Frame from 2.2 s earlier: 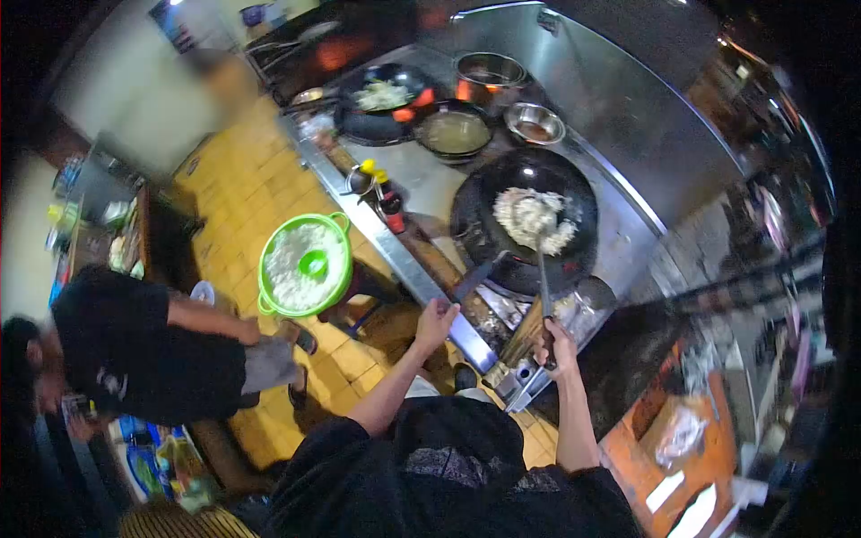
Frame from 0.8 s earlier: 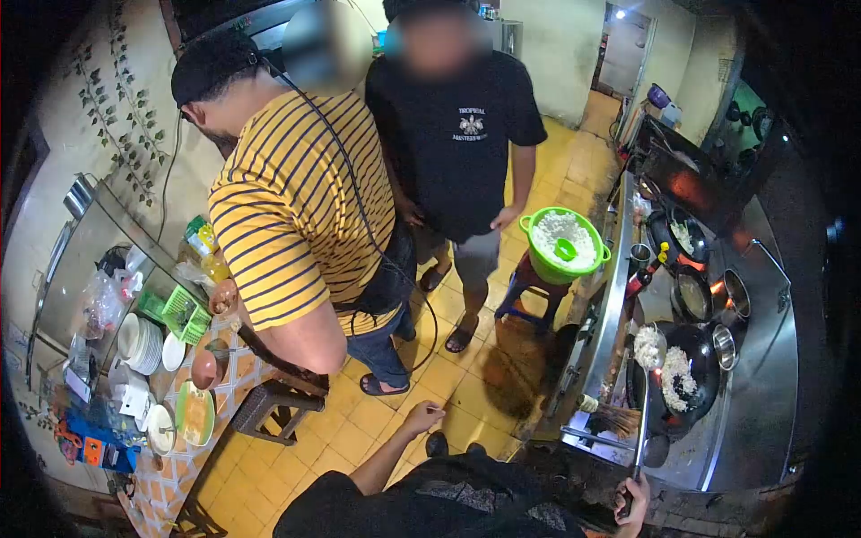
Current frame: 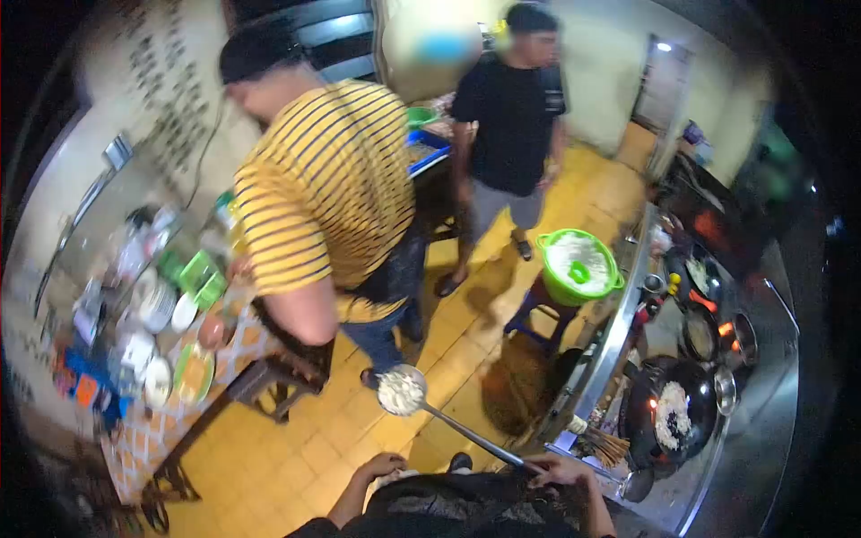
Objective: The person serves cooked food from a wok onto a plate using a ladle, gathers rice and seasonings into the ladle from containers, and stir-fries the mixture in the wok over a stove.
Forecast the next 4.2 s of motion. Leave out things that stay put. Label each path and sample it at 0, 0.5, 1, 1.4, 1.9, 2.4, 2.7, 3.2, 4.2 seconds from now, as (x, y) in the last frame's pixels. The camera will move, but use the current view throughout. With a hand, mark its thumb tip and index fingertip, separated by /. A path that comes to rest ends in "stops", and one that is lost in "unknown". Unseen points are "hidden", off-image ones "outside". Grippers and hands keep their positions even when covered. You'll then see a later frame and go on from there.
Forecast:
long steel ladle: (447, 420) (218, 412) (173, 401) (185, 363) (199, 323) (219, 299) (226, 290) (223, 283) (234, 270)
left hand: (407, 461)/(408, 460) (260, 432)/(273, 433) (202, 430)/(205, 433) (199, 408)/(196, 413) (181, 375)/(188, 367) (197, 338)/(204, 338) (208, 323)/(212, 324) (210, 319)/(213, 320) (219, 318)/(217, 316)
right hand: (532, 485)/(521, 465) (269, 452)/(270, 426) (212, 406)/(204, 394) (256, 269)/(260, 264) (275, 242)/(279, 241) (273, 242)/(273, 241) (269, 243)/(269, 246) (247, 226)/(246, 228) (312, 229)/(312, 224)

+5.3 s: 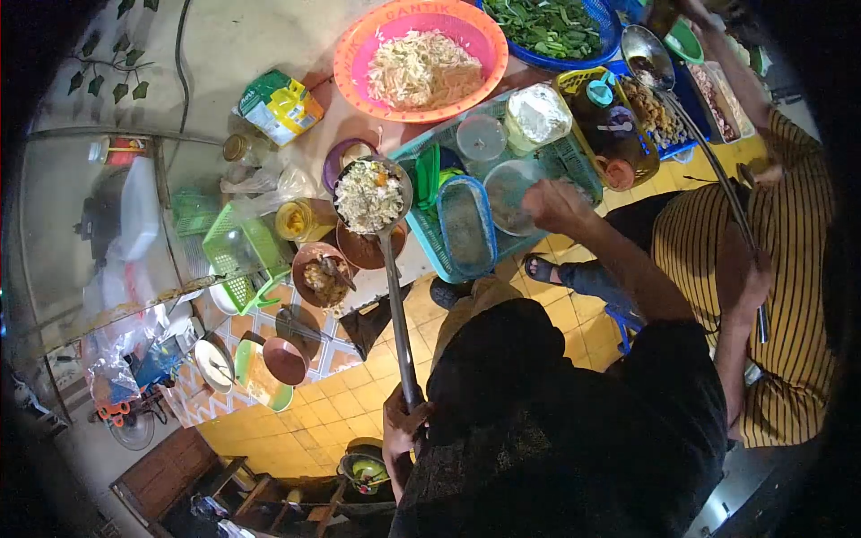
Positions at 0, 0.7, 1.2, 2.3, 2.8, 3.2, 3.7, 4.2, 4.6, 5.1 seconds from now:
long steel ladle: (393, 276) (400, 274) (401, 279) (390, 279) (393, 278) (403, 276) (438, 269) (438, 278) (441, 293) (446, 301)
long metal seasoning spoon: (525, 206) (530, 219) (535, 196) (552, 180) (537, 188) (528, 224) (517, 198) (540, 219) (542, 221) (528, 209)
left hand: (431, 402)/(421, 399) (428, 405)/(419, 400) (425, 410)/(418, 397) (415, 404)/(408, 389) (418, 408)/(411, 398) (437, 401)/(428, 398) (505, 373)/(497, 371) (503, 384)/(491, 375) (492, 404)/(482, 389) (490, 422)/(479, 399)
right hand: (537, 206)/(540, 205) (554, 222)/(550, 223) (552, 205)/(554, 205) (571, 195)/(566, 180) (554, 186)/(556, 186) (543, 210)/(542, 206) (542, 198)/(538, 195) (562, 210)/(555, 210) (566, 216)/(560, 213) (568, 202)/(561, 200)

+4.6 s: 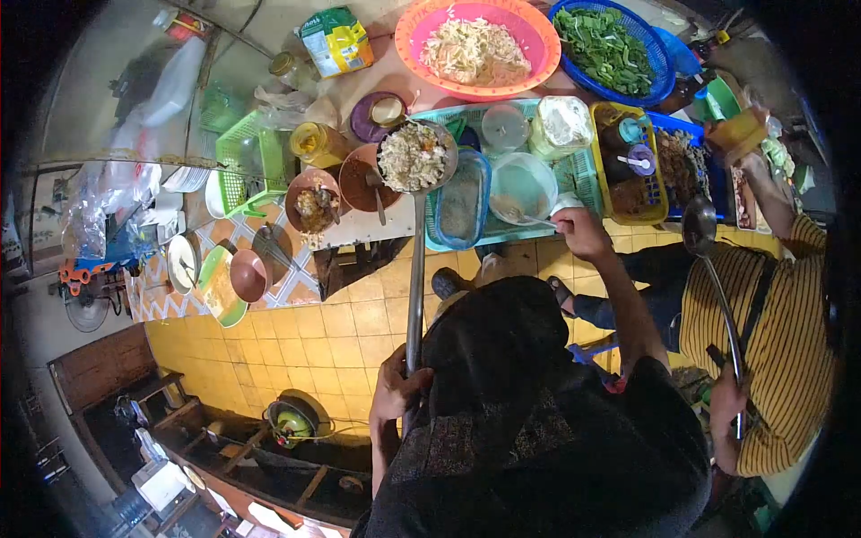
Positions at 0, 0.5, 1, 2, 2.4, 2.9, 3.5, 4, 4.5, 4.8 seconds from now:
long steel ladle: (418, 245) (421, 252) (423, 249) (435, 255) (442, 239) (469, 233) (479, 228) (497, 224) (520, 204) (525, 178)
long metal seasoning spoon: (537, 221) (528, 195) (525, 194) (522, 174) (540, 194) stops
dark sauce bottle with purple cap: (636, 163) (636, 163) (636, 163) (636, 163) (636, 163) (630, 143) (639, 130) (650, 138) (635, 138) (649, 155)
left hand: (431, 370)/(426, 353) (423, 386)/(419, 361) (423, 383)/(419, 363) (430, 386)/(425, 365) (433, 382)/(431, 360) (436, 372)/(436, 357) (436, 365)/(440, 342) (448, 357)/(453, 335) (463, 343)/(470, 309) (482, 329)/(486, 300)
right hand: (561, 224)/(556, 219) (566, 204)/(560, 200) (545, 203)/(537, 197) (573, 182)/(568, 179) (587, 184)/(605, 163) (611, 139)/(651, 138) (591, 123)/(590, 91) (609, 135)/(599, 111) (626, 148)/(643, 123) (638, 158)/(655, 132)

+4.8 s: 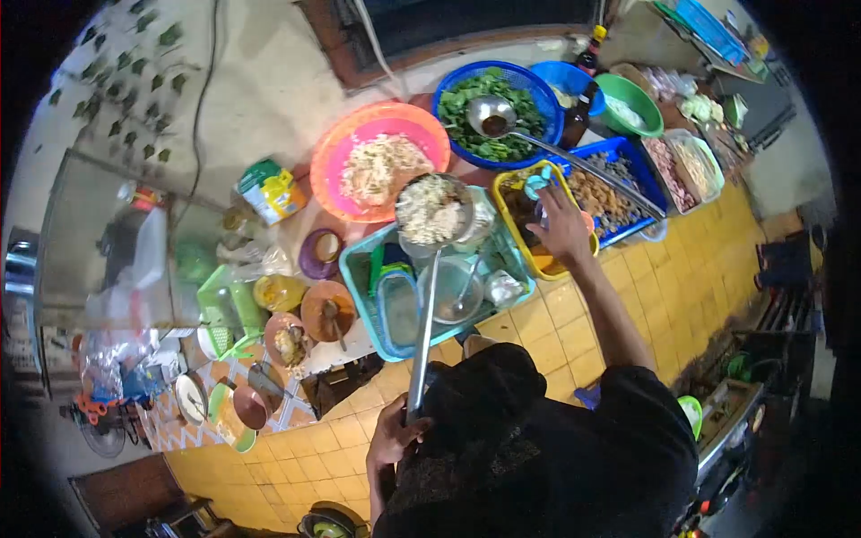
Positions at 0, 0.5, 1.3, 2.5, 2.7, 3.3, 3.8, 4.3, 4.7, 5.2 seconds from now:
long steel ladle: (430, 289) (434, 287) (428, 510) outside outside outside outside outside outside outside
amber squeeze bottle with orange cap: (584, 226) (575, 235) (474, 310) outside outside outside outside outside outside outside
left hand: (428, 422)/(426, 399) (453, 416)/(445, 399) (501, 530)/(487, 516) outside outside outside outside outside outside outside
right hand: (535, 221)/(541, 190) (568, 246)/(589, 228) (411, 408)/(417, 357) outside outside outside outside outside outside outside

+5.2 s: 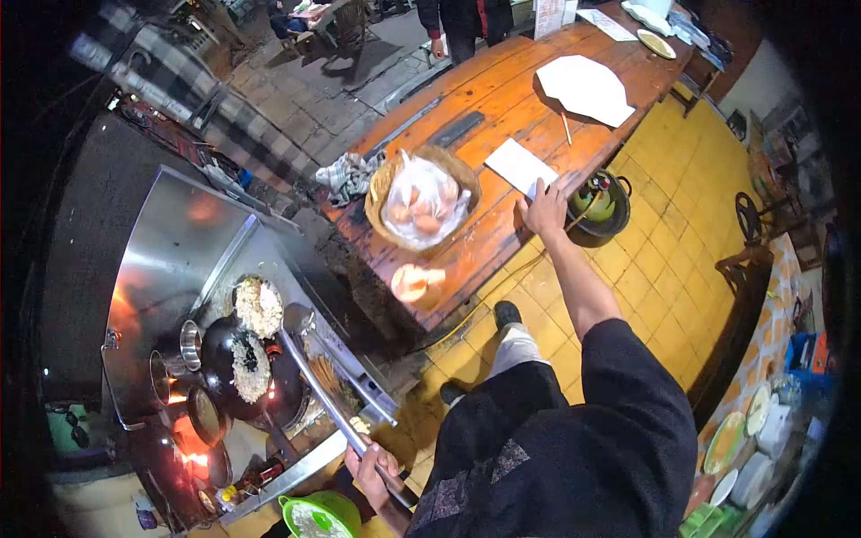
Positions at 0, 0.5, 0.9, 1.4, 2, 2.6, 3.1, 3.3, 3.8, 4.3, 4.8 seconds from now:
long steel ladle: (301, 366) (320, 321) (316, 315) (321, 313) (299, 391) (351, 440) (445, 485) (489, 513) outside outside outside
amber squeeze bottle with orange cap: (412, 286) (412, 286) (412, 286) (412, 286) (412, 286) (401, 371) (539, 490) (577, 530) outside outside outside
white notepad: (521, 168) (515, 119) (525, 84) (468, 62) stops
left hand: (373, 446)/(369, 441) (398, 390)/(393, 384) (395, 378)/(391, 372) (404, 372)/(396, 370) (376, 453)/(369, 451) (384, 510)/(381, 504) outside/(421, 534) outside outside outside outside
right hand: (526, 201)/(544, 178) (503, 153)/(512, 136) (532, 126)/(527, 119) (547, 116)/(546, 111) (418, 327)/(422, 278) (402, 398)/(362, 328) (544, 515)/(515, 475) outside/(566, 511) outside outside outside

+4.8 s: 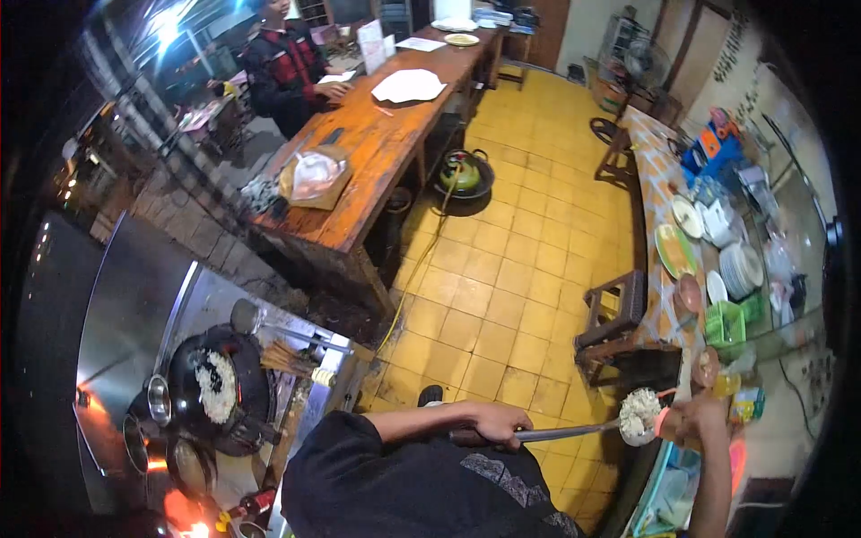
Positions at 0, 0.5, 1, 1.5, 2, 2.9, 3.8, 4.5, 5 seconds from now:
long steel ladle: (579, 430) (495, 371) (481, 353) (570, 385) (643, 463) (682, 443) (677, 450) (673, 463) (675, 462)
amber squeeze bottle with orange cap: (690, 422) (623, 323) (582, 310) (663, 393) (700, 491) (708, 506) (698, 517) (692, 531) (684, 536)
left hand: (512, 450)/(516, 442) (442, 424)/(451, 413) (425, 419)/(434, 406) (484, 424)/(496, 417) (579, 451)/(586, 449) (663, 389)/(664, 384) (670, 385)/(668, 393) (671, 400)/(668, 405) (674, 403)/(670, 405)
right hand: (683, 440)/(685, 413) (622, 357)/(604, 313) (581, 350)/(571, 311) (666, 420)/(662, 390) (696, 516)/(696, 494) (702, 510)/(702, 501) (693, 519)/(689, 520) (685, 534)/(685, 531) (682, 530)/(679, 533)

